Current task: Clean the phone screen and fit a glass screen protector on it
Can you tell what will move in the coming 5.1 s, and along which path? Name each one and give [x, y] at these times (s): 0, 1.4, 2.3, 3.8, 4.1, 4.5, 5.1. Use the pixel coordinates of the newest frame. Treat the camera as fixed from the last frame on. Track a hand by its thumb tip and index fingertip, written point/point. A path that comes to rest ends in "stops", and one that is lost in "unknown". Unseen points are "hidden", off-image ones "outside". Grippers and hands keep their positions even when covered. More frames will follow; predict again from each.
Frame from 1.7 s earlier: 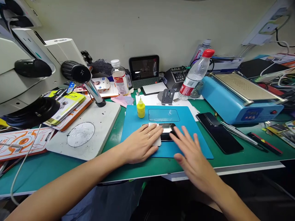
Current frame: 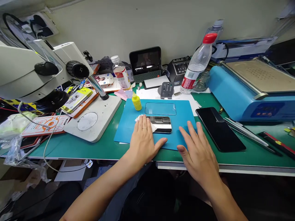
white cleaning cloth: [146, 125] [142, 124] [140, 126] [143, 131] [142, 129] [142, 129] [141, 117]
left hand: [167, 138]/[148, 118] [157, 135]/[145, 117] [155, 139]/[144, 121] [149, 140]/[149, 130] [142, 132]/[143, 135] [146, 137]/[144, 139] [144, 119]/[146, 119]

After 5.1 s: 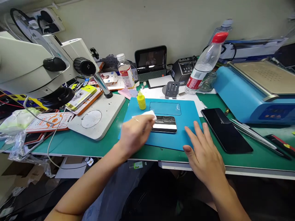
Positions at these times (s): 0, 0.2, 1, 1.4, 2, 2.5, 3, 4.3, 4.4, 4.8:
white cleaning cloth: [147, 116] [167, 124] [164, 126] [162, 121] [155, 118] [150, 123] [153, 122] [152, 123] [163, 126] [158, 127]
left hand: [151, 118]/[153, 118] [167, 120]/[163, 122] [158, 126]/[155, 126] [153, 118]/[156, 120] [153, 109]/[151, 117] [146, 112]/[143, 117] [160, 134]/[160, 119] [167, 144]/[159, 119] [182, 149]/[170, 121] [174, 144]/[163, 123]
right hand: [181, 145]/[185, 126] [182, 143]/[181, 125] [166, 144]/[171, 129] [168, 121]/[166, 124] [167, 116]/[165, 119] [158, 114]/[161, 121] [170, 103]/[169, 105] [177, 102]/[168, 107] stops

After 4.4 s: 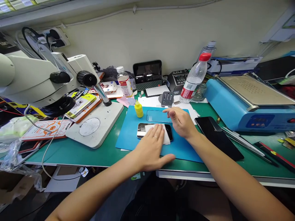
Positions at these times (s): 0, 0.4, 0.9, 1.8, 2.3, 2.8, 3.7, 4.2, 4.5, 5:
white cleaning cloth: [158, 133] [154, 135] [150, 133] [140, 134] [142, 131] [142, 130] [159, 139] [167, 131] [148, 135] [162, 131]
left hand: [176, 156]/[165, 129] [169, 152]/[159, 130] [164, 149]/[152, 128] [148, 147]/[143, 129] [149, 140]/[142, 124] [147, 137]/[141, 124] [174, 158]/[163, 135] [185, 147]/[171, 126] [162, 151]/[152, 130] [188, 154]/[166, 126]

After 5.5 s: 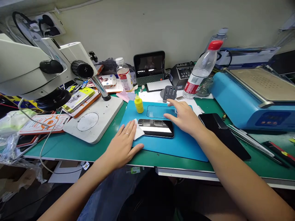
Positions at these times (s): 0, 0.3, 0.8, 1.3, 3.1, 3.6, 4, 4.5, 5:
glass screen protector: [162, 112] [162, 112] [162, 112] [162, 108] [153, 116] [152, 115] [152, 116] [155, 120] [161, 122]
left hand: [144, 144]/[139, 124] [134, 132]/[136, 126] [145, 118]/[145, 113] [148, 121]/[143, 115] [148, 124]/[147, 102] [149, 124]/[147, 105] [149, 125]/[147, 106] [151, 130]/[150, 108] [144, 135]/[143, 113]
right hand: [165, 113]/[165, 101] [166, 115]/[169, 101] [164, 116]/[163, 100] [165, 114]/[165, 97] [169, 134]/[159, 105] [156, 132]/[153, 119] [156, 125]/[155, 118] [156, 129]/[152, 111] [165, 128]/[162, 112]

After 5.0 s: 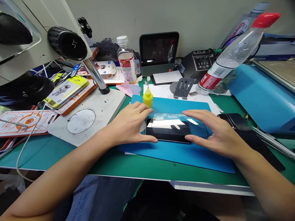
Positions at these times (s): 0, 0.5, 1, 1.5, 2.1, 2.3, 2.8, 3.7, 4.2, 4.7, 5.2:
white cleaning cloth: hidden [140, 126] [138, 122] [138, 124] [142, 114] [140, 116] hidden hidden [138, 114] stops
glass screen protector: [180, 126] [176, 128] [174, 129] [174, 127] [173, 129] [172, 129] [171, 130] [171, 130] [181, 121] stops
left hand: [157, 142]/[154, 113] [148, 138]/[142, 124] [147, 141]/[132, 134] [139, 123]/[131, 125] [143, 111]/[139, 114] [140, 111]/[141, 110] [144, 123]/[146, 117] [150, 140]/[151, 120] unknown
right hand: [185, 134]/[181, 113] [182, 135]/[177, 116] [179, 136]/[175, 117] [179, 135]/[175, 117] [178, 136]/[174, 117] [178, 137]/[174, 118] [176, 137]/[173, 119] [178, 137]/[172, 119] [185, 128]/[182, 111] stops

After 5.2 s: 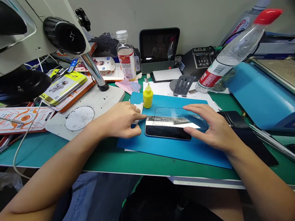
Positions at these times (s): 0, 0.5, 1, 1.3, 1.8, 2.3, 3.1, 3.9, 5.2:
white cleaning cloth: [138, 110] [138, 110] [137, 114] [145, 115] [148, 122] [149, 124] [164, 138] [178, 139] [147, 128]
left hand: [138, 125]/[145, 122] [141, 125]/[148, 120] [137, 114]/[133, 113] [144, 116]/[142, 117] [152, 130]/[146, 123] [152, 137]/[147, 123] [168, 162]/[162, 136] [189, 161]/[172, 141] [148, 136]/[141, 123]
right hand: [185, 125]/[181, 108] [184, 126]/[181, 108] [184, 126]/[182, 108] [185, 124]/[183, 107] [185, 124]/[184, 107] [186, 123]/[184, 107] [186, 123]/[185, 106] [187, 122]/[187, 105] [187, 123]/[187, 104]

